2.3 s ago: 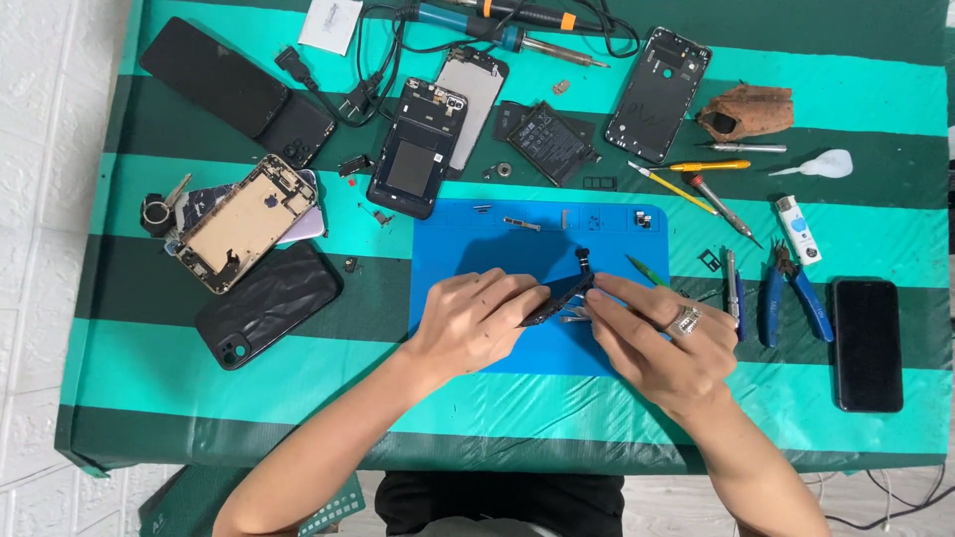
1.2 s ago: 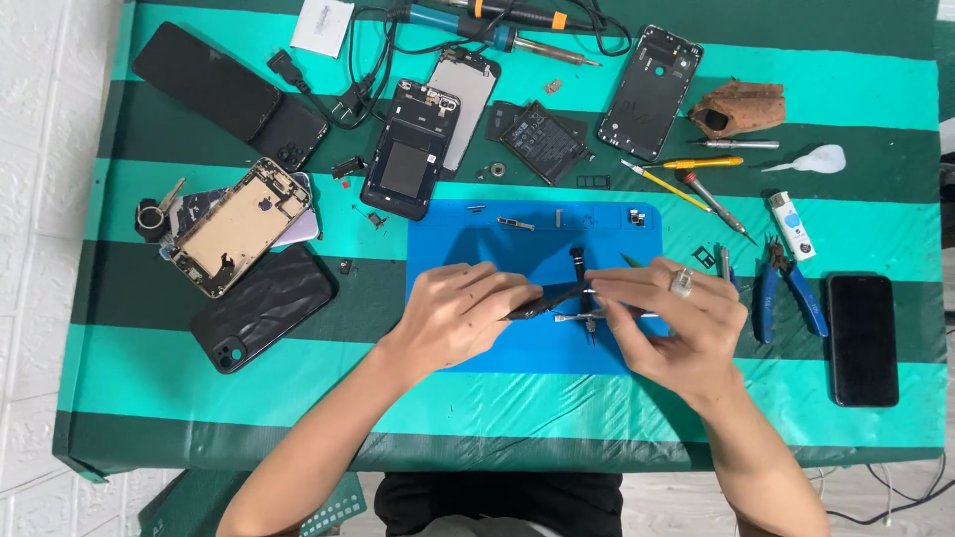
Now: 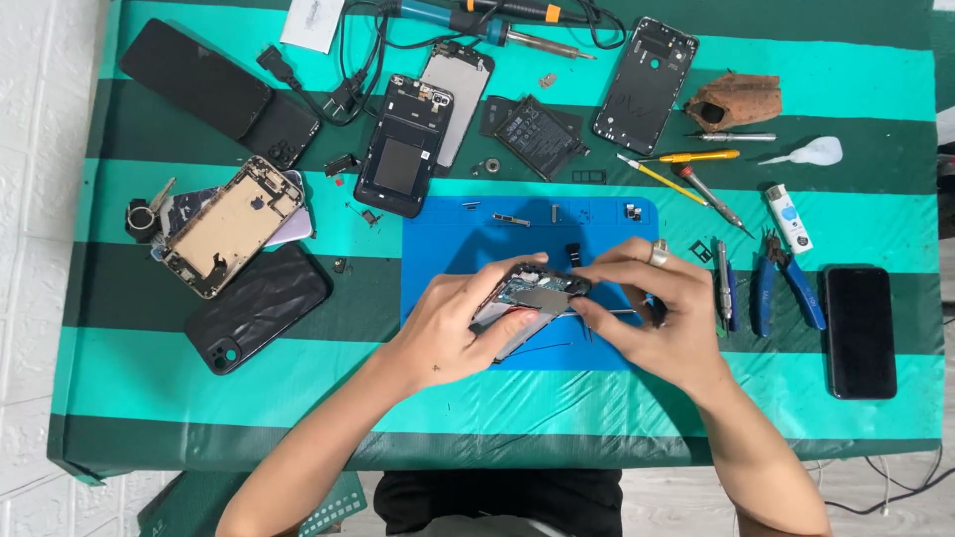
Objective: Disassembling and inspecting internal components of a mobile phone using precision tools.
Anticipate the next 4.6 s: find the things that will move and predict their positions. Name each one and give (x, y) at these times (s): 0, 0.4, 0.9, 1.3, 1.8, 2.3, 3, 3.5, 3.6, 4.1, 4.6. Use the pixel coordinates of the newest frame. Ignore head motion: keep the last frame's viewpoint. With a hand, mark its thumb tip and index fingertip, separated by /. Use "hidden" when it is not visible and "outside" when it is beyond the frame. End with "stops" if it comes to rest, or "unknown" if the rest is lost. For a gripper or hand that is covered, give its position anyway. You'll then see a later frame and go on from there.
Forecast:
opened black smartphone with exposed circuit board: (522, 307) (540, 316) (545, 313) (524, 306) (527, 309) (511, 299) (514, 298) (524, 299) (524, 300) (517, 301) (512, 282)
metal tweezers: (645, 309) (636, 363) (608, 354) (660, 329) (669, 373) (650, 365) (645, 343) (657, 341) (655, 342) (649, 317) (634, 285)
left hand: (531, 310)/(543, 265) (528, 307)/(556, 297) (531, 307)/(561, 284) (534, 319)/(542, 261) (505, 298)/(538, 305) (501, 297)/(537, 300) (511, 295)/(538, 298) (506, 297)/(540, 297) (506, 296)/(541, 293) (506, 315)/(554, 297) (511, 282)/(511, 267)
right hand: (574, 292)/(574, 275) (583, 311)/(579, 296) (580, 296)/(584, 284) (580, 289)/(583, 284) (591, 308)/(587, 338) (592, 311)/(580, 323) (580, 301)/(581, 321) (580, 293)/(581, 317) (575, 295)/(581, 315) (579, 284)/(591, 284) (628, 277)/(627, 259)

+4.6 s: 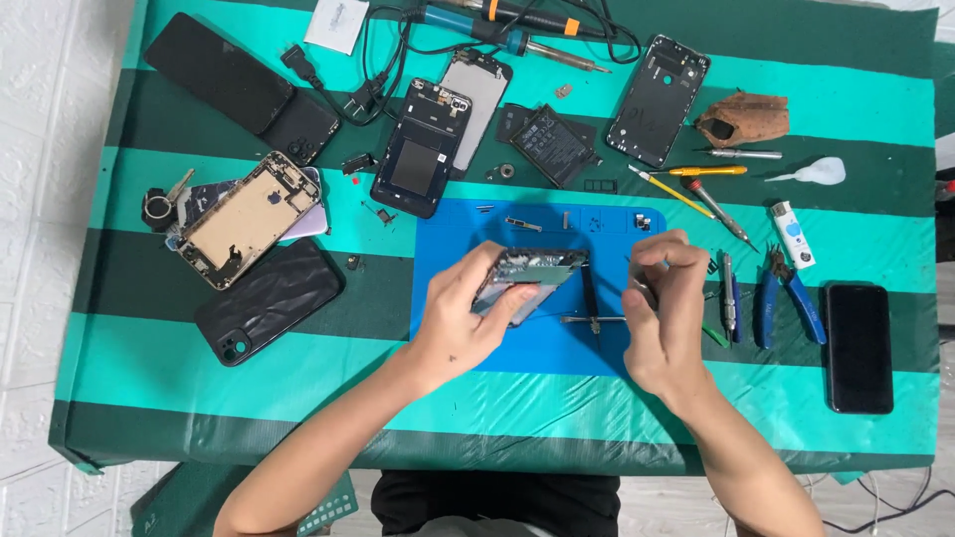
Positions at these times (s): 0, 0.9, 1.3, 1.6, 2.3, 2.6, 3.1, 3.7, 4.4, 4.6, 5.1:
opened black smartphone with exposed circuit board: (525, 283) (547, 298) (556, 312) (545, 310) (560, 319) (539, 315) (534, 332) (525, 340) (522, 339) stops
metal tweezers: (645, 291) (635, 313) (656, 314) (669, 313) (668, 312) hidden hidden hidden hidden hidden hidden
small thin silver strip: hidden (600, 285) (603, 285) (600, 304) (606, 300) (598, 297) (598, 312) (593, 318) (583, 320) hidden hidden
left hand: (524, 284)/(525, 269) (530, 289)/(558, 278) (536, 309)/(578, 284) (539, 326)/(568, 261) (543, 326)/(578, 280) (534, 326)/(561, 258) (537, 333)/(568, 271) (530, 333)/(566, 273) (526, 333)/(558, 271) (526, 337)/(559, 278) (525, 336)/(561, 279)
right hand: (638, 283)/(639, 265) (614, 282)/(601, 281) (614, 283)/(607, 291) (617, 301)/(606, 304) (620, 303)/(607, 304) (609, 297)/(595, 302) (604, 309)/(600, 316) (600, 320)/(601, 324) (601, 313)/(592, 319) stops

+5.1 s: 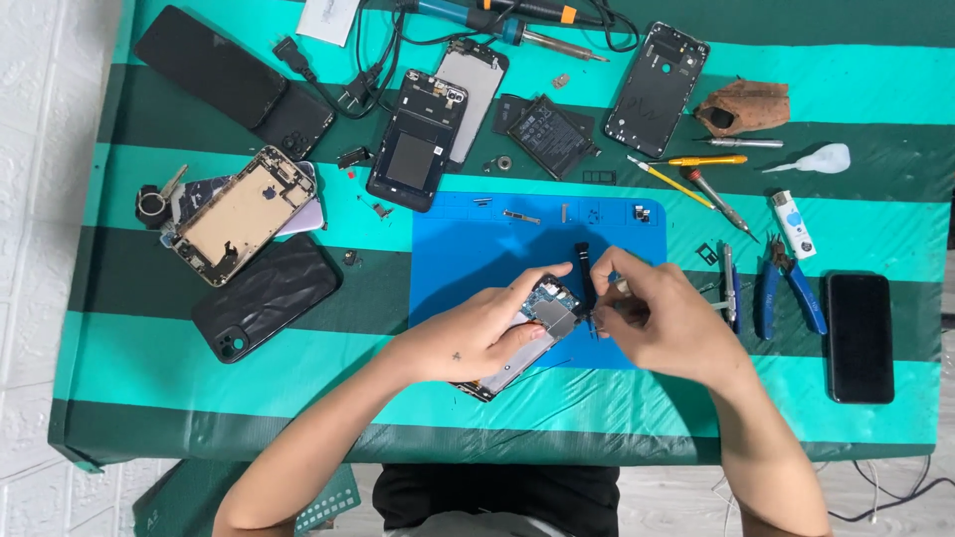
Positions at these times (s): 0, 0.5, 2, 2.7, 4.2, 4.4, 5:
opened black smartphone with exposed circuit board: (519, 337) (518, 344) (503, 322) (501, 318) (515, 303) stops
left hand: (526, 328)/(562, 270) (522, 335)/(562, 277) (512, 314)/(540, 242) (548, 309)/(539, 193) (534, 287)/(512, 235) stops
right hand: (606, 311)/(592, 303) (600, 317)/(598, 313) (618, 296)/(615, 259) (585, 301)/(578, 313) (563, 302)/(565, 297) (563, 298)/(565, 295) (556, 291)/(559, 289)

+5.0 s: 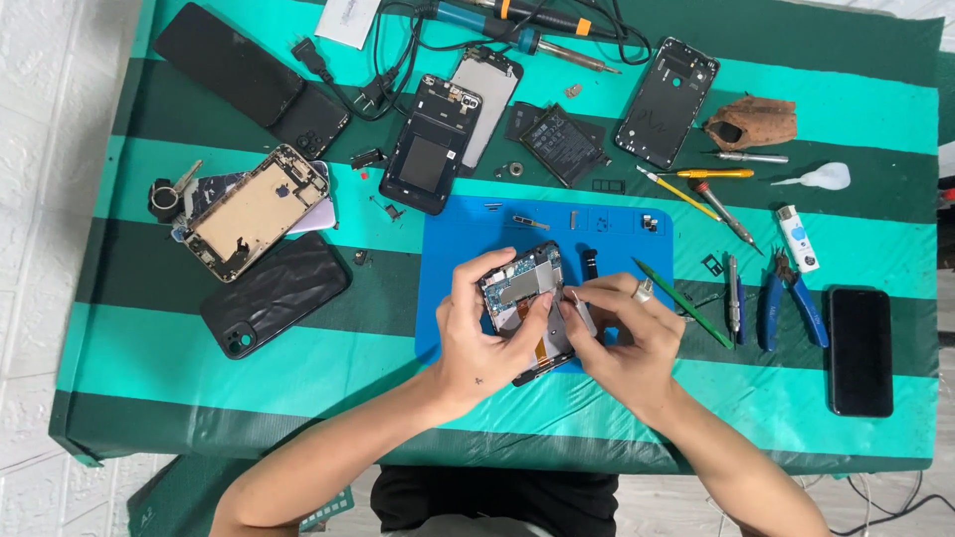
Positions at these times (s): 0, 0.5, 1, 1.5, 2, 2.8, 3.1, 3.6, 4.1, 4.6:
opened black smartphone with exposed circuit board: (527, 312) (528, 310) (526, 309) (524, 311) (532, 295) (550, 287) (546, 291) (539, 316) (536, 322) (528, 334)
metal tweezers: (692, 304) (698, 306) (693, 309) (693, 309) hidden hidden hidden hidden hidden (665, 317)
small thin silver strip: (582, 312) (582, 311) (577, 310) (574, 303) (619, 271) (623, 252) (628, 274) (602, 289) (602, 285) (599, 299)
left hand: (551, 292)/(526, 246) (550, 292)/(523, 252) (549, 288)/(520, 248) (545, 294)/(516, 247) (542, 293)/(502, 226) (516, 263)/(556, 235) (534, 280)/(567, 242) (553, 312)/(583, 273) (556, 316)/(586, 285) (550, 320)/(586, 302)
right hand: (564, 297)/(568, 295) (561, 298)/(568, 292) (562, 294)/(566, 293) (561, 285)/(569, 287) (616, 271)/(618, 250) (645, 252)/(623, 249) (623, 270)/(623, 274) (614, 287)/(601, 295) (609, 283)/(600, 289) (603, 298)/(605, 302)

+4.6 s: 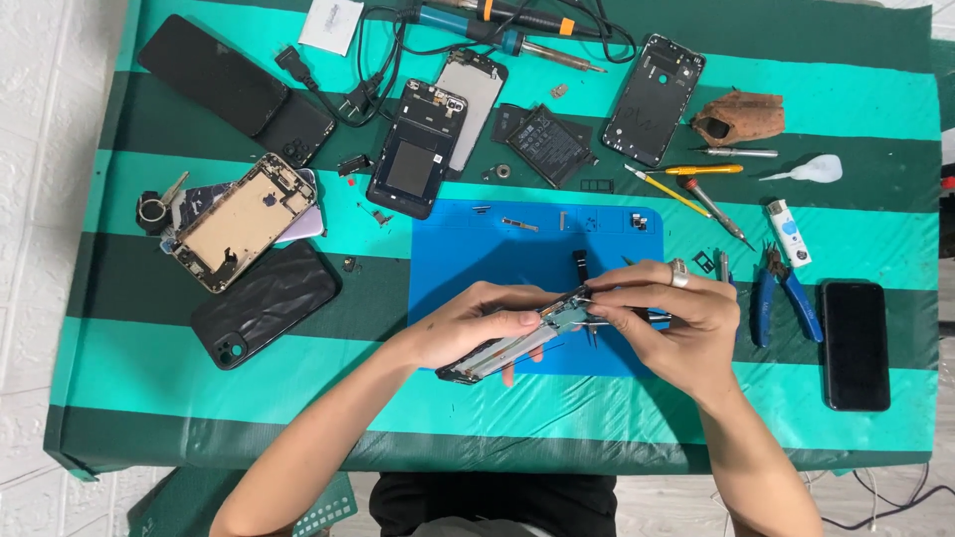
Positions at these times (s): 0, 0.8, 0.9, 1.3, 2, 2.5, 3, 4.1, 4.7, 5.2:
opened black smartphone with exposed circuit board: (515, 337) (505, 344) (505, 344) (500, 339) (511, 309) (524, 307) (529, 307) (543, 324) (560, 353) (566, 361)
metal tweezers: (651, 316) (649, 328) (649, 328) (637, 307) (640, 296) (646, 298) (627, 287) (645, 341) (662, 366) (661, 367)
left hand: (536, 323)/(574, 303) (536, 336)/(568, 318) (536, 335)/(566, 319) (534, 319)/(561, 310) (522, 288)/(559, 268) (525, 307)/(563, 274) (529, 282)/(567, 256) (564, 358)/(574, 267) (577, 382)/(595, 296) (582, 389)/(599, 299)
right hand: (589, 299)/(591, 303) (586, 307)/(584, 318) (586, 307)/(584, 319) (575, 310)/(581, 313) (558, 298)/(584, 269) (568, 290)/(596, 255) (570, 285)/(588, 247) (560, 309)/(589, 290) (573, 336)/(611, 321) (571, 353)/(616, 324)

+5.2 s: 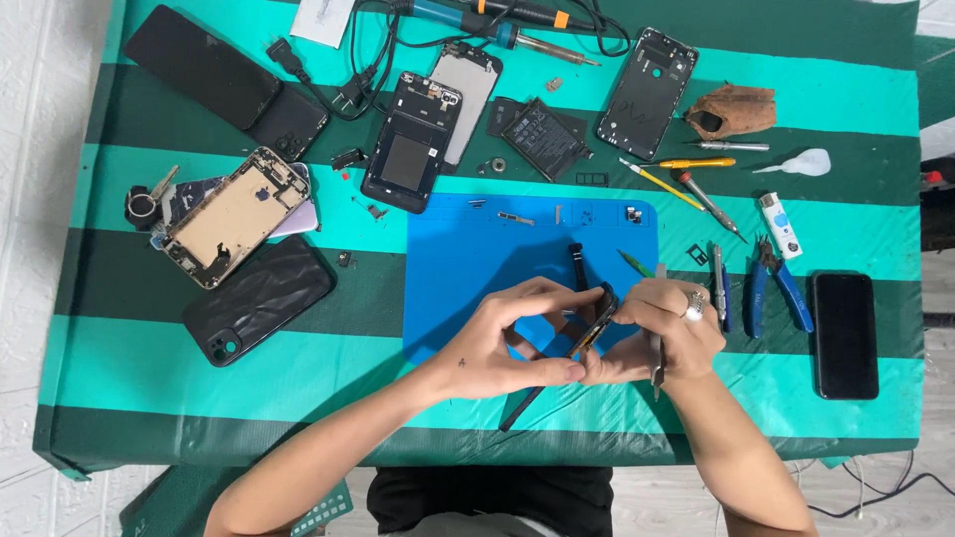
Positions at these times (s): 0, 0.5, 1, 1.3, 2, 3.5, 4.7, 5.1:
opened black smartphone with exposed circuit board: (564, 354) (555, 334) (542, 321) (538, 320) (530, 314) (527, 320) (529, 335) (531, 346)
metal tweezers: (658, 358) (625, 346) (604, 329) (589, 329) (622, 335) (651, 334) (660, 385) (655, 331)
left hand: (581, 380)/(596, 292) (576, 345)/(576, 264) (565, 322)/(558, 255) (565, 322)/(555, 253) (549, 313)/(551, 249) (514, 390)/(548, 266) (530, 391)/(565, 265) (521, 401)/(570, 267)
right hand: (569, 346)/(613, 317) (567, 305)/(590, 278) (546, 304)/(569, 260) (552, 304)/(561, 256) (568, 291)/(567, 255) (562, 322)/(576, 302) (575, 323)/(569, 348) (560, 331)/(606, 278)

